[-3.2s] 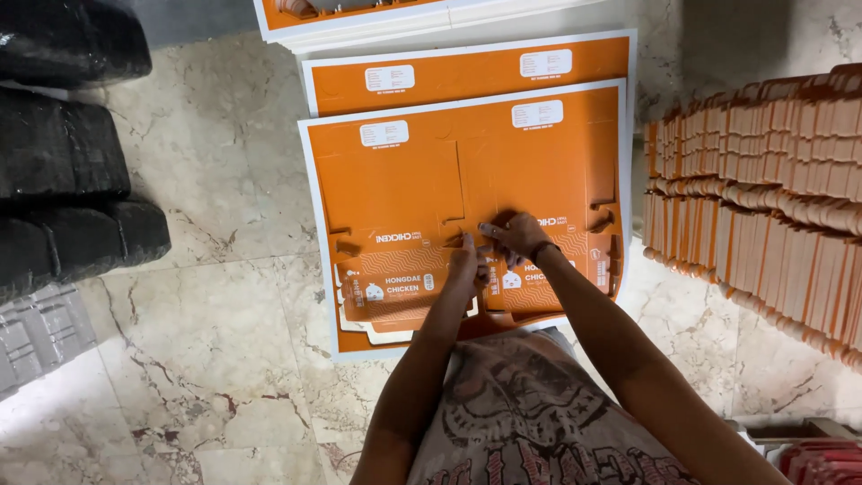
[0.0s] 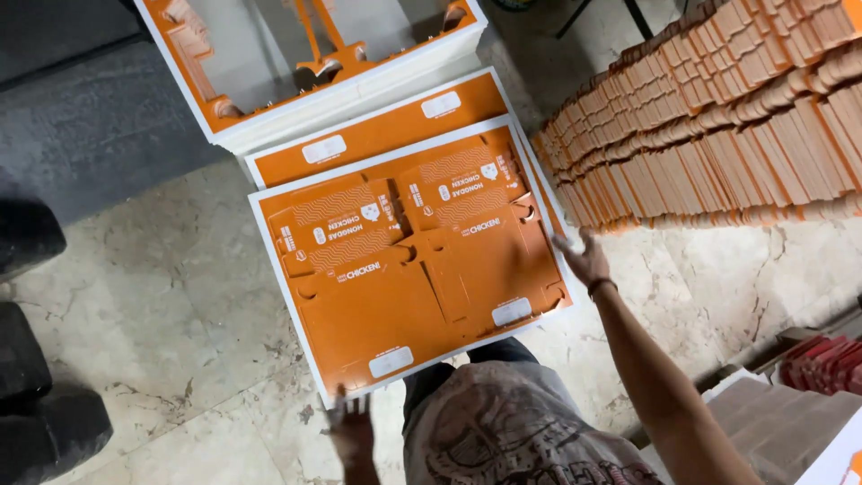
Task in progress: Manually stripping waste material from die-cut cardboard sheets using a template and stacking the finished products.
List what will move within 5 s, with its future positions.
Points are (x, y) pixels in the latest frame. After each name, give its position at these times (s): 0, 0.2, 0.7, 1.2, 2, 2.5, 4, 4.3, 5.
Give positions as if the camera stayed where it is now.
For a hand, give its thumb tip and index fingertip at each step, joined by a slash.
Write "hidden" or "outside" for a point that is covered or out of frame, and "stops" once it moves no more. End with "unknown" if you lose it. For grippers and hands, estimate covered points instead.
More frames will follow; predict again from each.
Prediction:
orange die-cut cardboard sheets with white border frame: (411, 256) (417, 254) (415, 233) (424, 233) (411, 236) (415, 235) (418, 235) (409, 235) (409, 230)
left hand: (352, 400)/(335, 385) (344, 395)/(322, 382) (352, 369)/(342, 372) (527, 294)/(519, 262) (416, 241)/(401, 223) (424, 213)/(407, 202) unknown
right hand: (551, 239)/(576, 231) (556, 275)/(560, 281) (579, 246)/(568, 246) (580, 283)/(575, 242) (539, 214)/(555, 210) (532, 185)/(535, 183) (587, 218)/(593, 214) (579, 254)/(573, 256) (564, 265)/(576, 274)

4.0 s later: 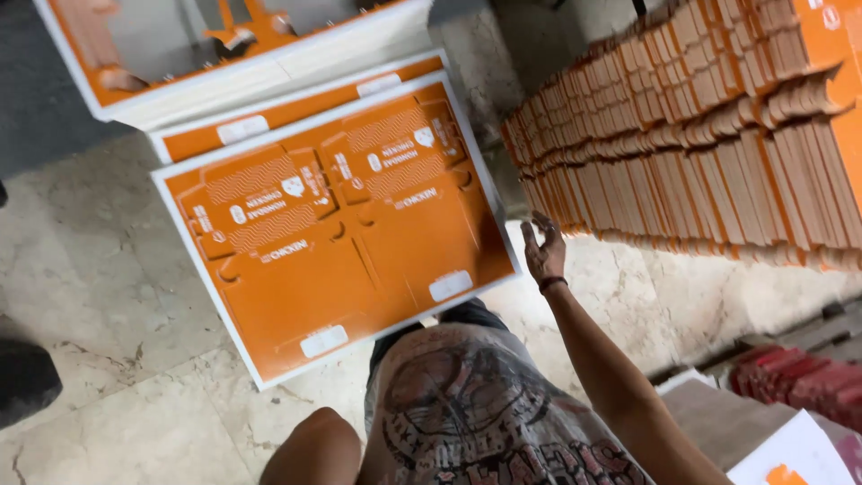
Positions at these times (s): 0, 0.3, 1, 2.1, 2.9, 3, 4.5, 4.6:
right hand: (526, 226)/(536, 220) (518, 260)/(516, 259) (502, 270)/(516, 278) (496, 262)/(519, 274) (532, 257)/(526, 273) (499, 286)/(487, 299) (390, 322)/(387, 315) (392, 319)/(389, 314)

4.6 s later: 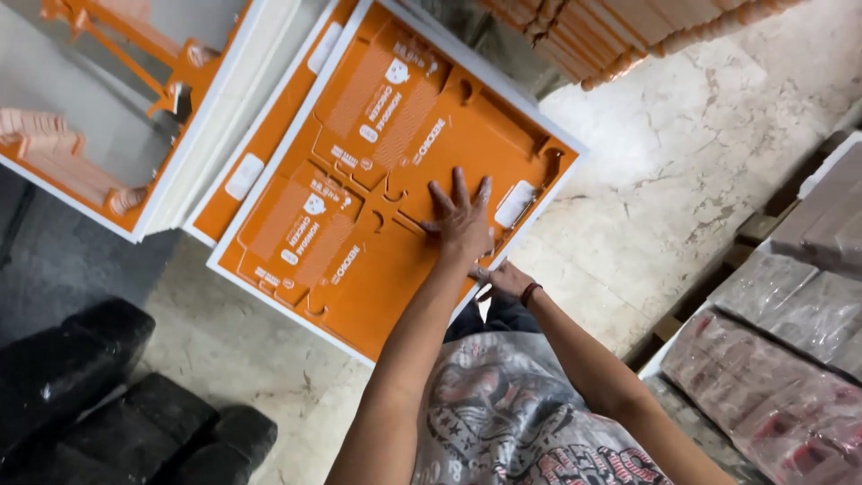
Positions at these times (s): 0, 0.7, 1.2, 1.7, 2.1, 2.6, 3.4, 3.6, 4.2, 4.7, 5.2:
orange die-cut cardboard sheets with white border frame: (380, 199) (389, 201) (395, 199) (371, 211) (382, 212) (395, 161) (395, 161) (395, 161) (382, 194) (371, 210) (361, 202)
bunch of orange chicken box blanks: hidden hidden (459, 127) (464, 122) outside hidden outside outside hidden hidden hidden
left hand: (491, 230)/(485, 179) (565, 200)/(551, 183) (537, 248)/(529, 240) (496, 258)/(490, 237) (564, 196)/(522, 157) outside outside outside (446, 210)/(402, 204) (433, 255)/(376, 244) (427, 257)/(375, 240)
right hand: (470, 269)/(466, 265) (594, 146)/(576, 147) (524, 173)/(513, 191) (560, 136)/(554, 144) outside unknown

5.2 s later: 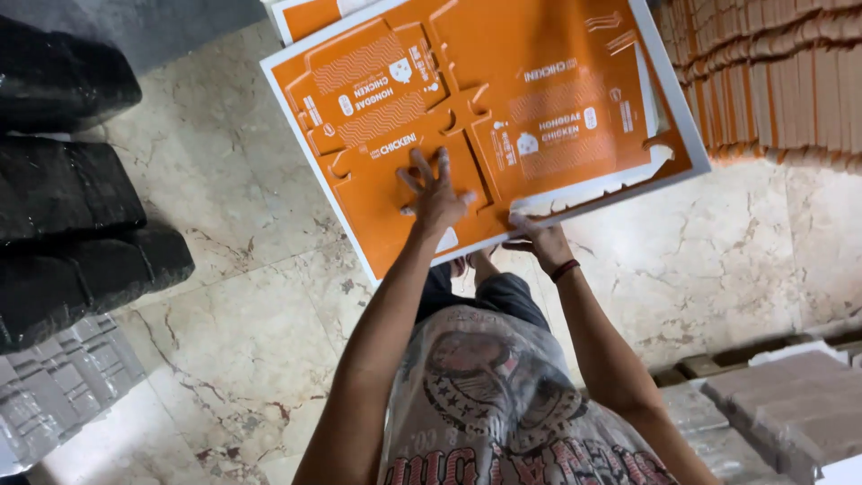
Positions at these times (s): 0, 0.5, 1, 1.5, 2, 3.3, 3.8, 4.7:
orange die-cut cardboard sheets with white border frame: (461, 105) (458, 109) (455, 113) (455, 120) (444, 113) (458, 102) (456, 122) (451, 113)
left hand: (474, 199)/(439, 153) (470, 220)/(450, 157) (467, 219)/(450, 157) (465, 234)/(455, 172) (439, 249)/(452, 225) (456, 224)/(465, 164) (450, 239)/(464, 233) (438, 248)/(460, 231)
right hand: (511, 216)/(514, 226) (484, 225)/(493, 232) (483, 222)/(488, 232) (518, 211)/(527, 210) (459, 202)/(491, 213) (491, 181)/(516, 186) (458, 243)/(457, 263) (447, 235)/(442, 261)

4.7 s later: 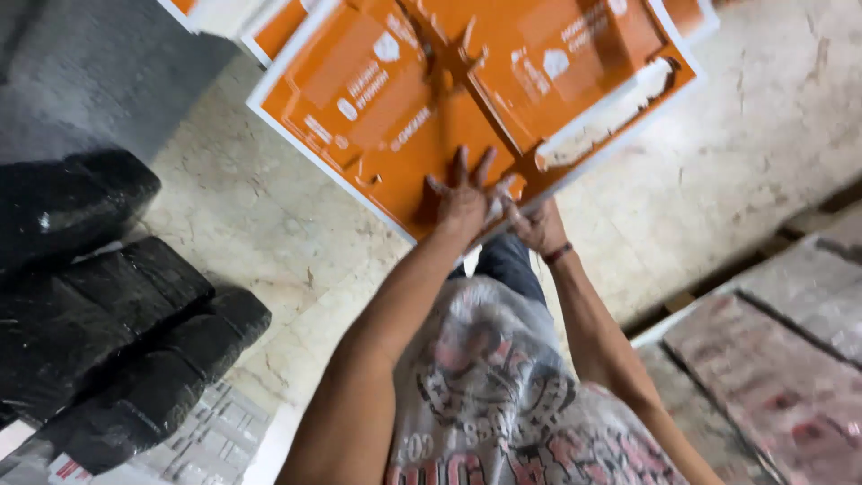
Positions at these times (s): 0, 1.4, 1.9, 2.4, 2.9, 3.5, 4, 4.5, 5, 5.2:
left hand: (495, 212)/(511, 185) (437, 244)/(471, 186) (427, 194)/(429, 160) (403, 225)/(357, 197) (401, 218)/(360, 192) (395, 215)/(348, 198) (365, 192)/(331, 162) (370, 193)/(342, 161) stops
right hand: (503, 195)/(508, 223) (438, 263)/(437, 257) (439, 275)/(440, 274) (663, 91)/(691, 87) (747, 23)/(764, 16) (707, 23)/outside (689, 21)/outside (678, 10)/outside (701, 2)/outside outside

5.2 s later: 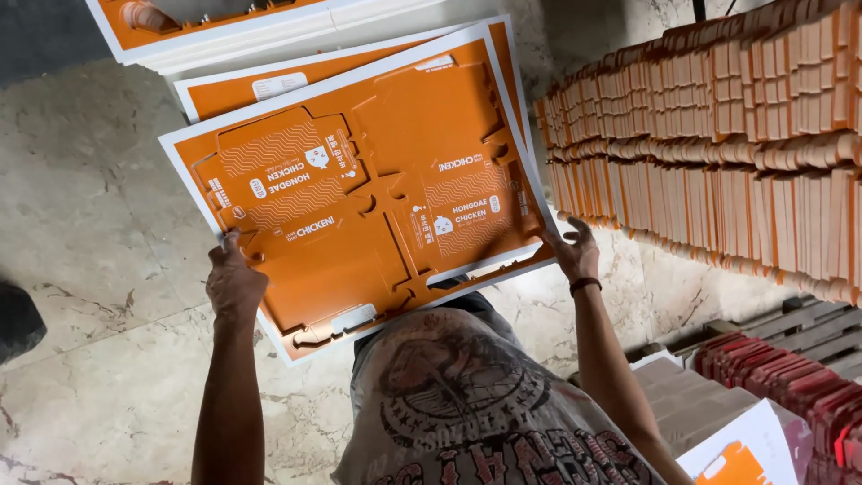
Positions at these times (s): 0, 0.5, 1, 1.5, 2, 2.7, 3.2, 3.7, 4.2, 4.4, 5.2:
orange die-cut cardboard sheets with white border frame: (377, 191) (379, 200) (382, 199) (386, 194) (395, 193) outside outside outside outside stops
bunch of orange chicken box blanks: hidden hidden (319, 229) (319, 229) (319, 229) (319, 229) (319, 229) (319, 229) (319, 229) (319, 229) (321, 277)
left hand: (251, 275)/(237, 233) (248, 282)/(238, 239) (223, 279)/(218, 236) (144, 309)/(147, 239) (270, 264)/(247, 222) outside outside outside outside (196, 177)/(124, 156) (267, 320)/(251, 310)
right hand: (545, 230)/(570, 221) (510, 166)/(494, 131) (532, 154)/(512, 122) (617, 119)/(586, 81) (536, 161)/(518, 131) outside outside outside outside (446, 105)/(458, 63) (380, 275)/(386, 246)

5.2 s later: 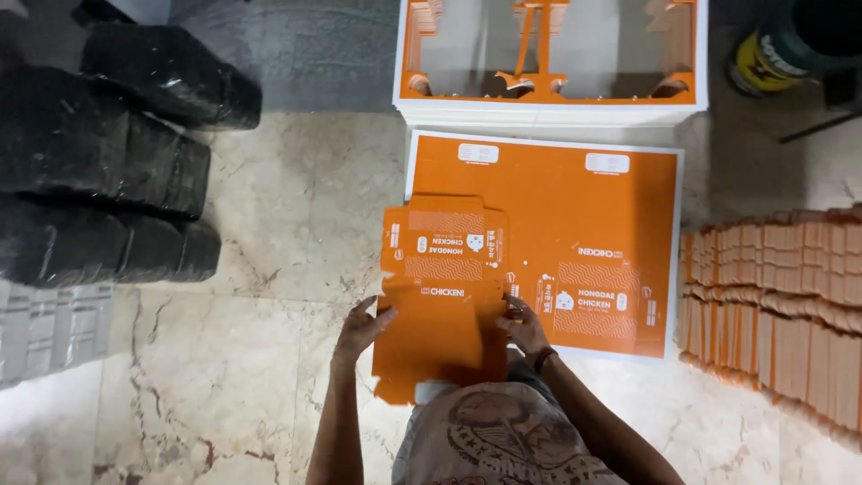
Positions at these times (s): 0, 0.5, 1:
bunch of orange chicken box blanks: (442, 299) (471, 256) (616, 242)
left hand: (393, 309)/(381, 299) (408, 274)/(398, 242) (534, 279)/(537, 264)
right hand: (493, 317)/(505, 297) (538, 294)/(540, 282) (746, 340)/(748, 309)

